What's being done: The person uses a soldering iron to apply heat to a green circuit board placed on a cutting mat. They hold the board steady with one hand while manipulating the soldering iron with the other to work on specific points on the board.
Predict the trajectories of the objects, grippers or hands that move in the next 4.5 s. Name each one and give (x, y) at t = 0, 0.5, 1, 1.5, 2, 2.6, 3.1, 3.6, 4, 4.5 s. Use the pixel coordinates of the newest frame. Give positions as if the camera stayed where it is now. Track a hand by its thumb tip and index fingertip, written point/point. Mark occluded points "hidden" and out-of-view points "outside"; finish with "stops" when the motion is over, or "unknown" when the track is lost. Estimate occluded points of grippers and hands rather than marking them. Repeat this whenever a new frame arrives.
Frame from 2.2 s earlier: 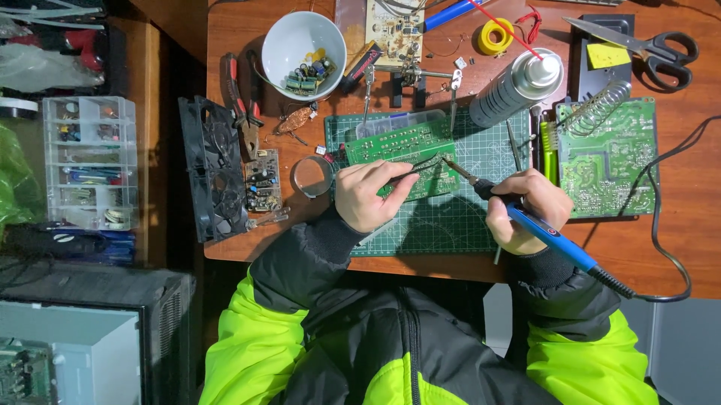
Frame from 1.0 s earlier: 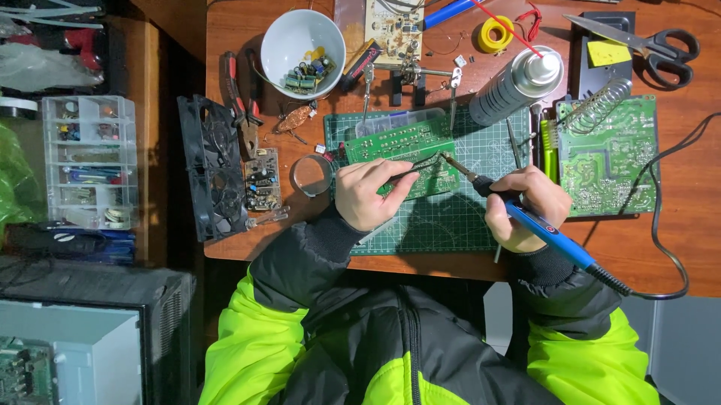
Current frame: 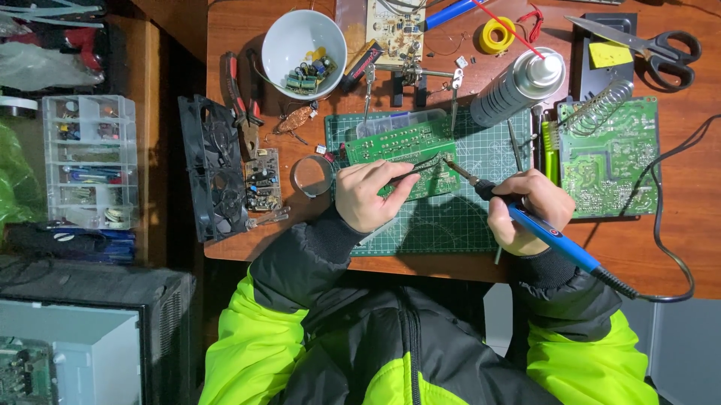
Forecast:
blue soldering iron: (534, 224) (535, 226) (533, 224) (535, 224) (535, 225) (540, 228) (536, 227) (536, 228) (533, 229) (549, 244)
right hand: (495, 192)/(494, 192) (494, 193)/(494, 193) (494, 192)/(494, 193) (496, 192)/(496, 192) (495, 192)/(496, 195) (498, 192)/(499, 196) (497, 193)/(495, 196) (495, 194)/(495, 198) (492, 196)/(492, 197) (524, 215)/(525, 208)

